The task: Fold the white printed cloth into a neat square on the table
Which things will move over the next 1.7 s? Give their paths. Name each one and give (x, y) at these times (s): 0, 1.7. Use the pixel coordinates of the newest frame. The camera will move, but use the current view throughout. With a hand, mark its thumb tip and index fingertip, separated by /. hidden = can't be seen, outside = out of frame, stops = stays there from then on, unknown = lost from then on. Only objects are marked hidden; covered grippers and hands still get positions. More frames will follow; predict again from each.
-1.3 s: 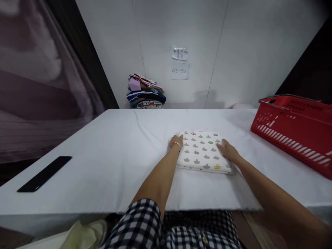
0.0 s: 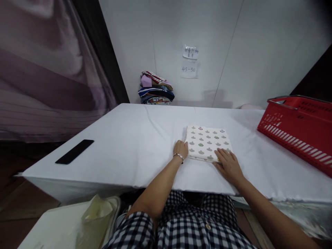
left hand: (186, 142)/(185, 145) (187, 135)/(185, 140)

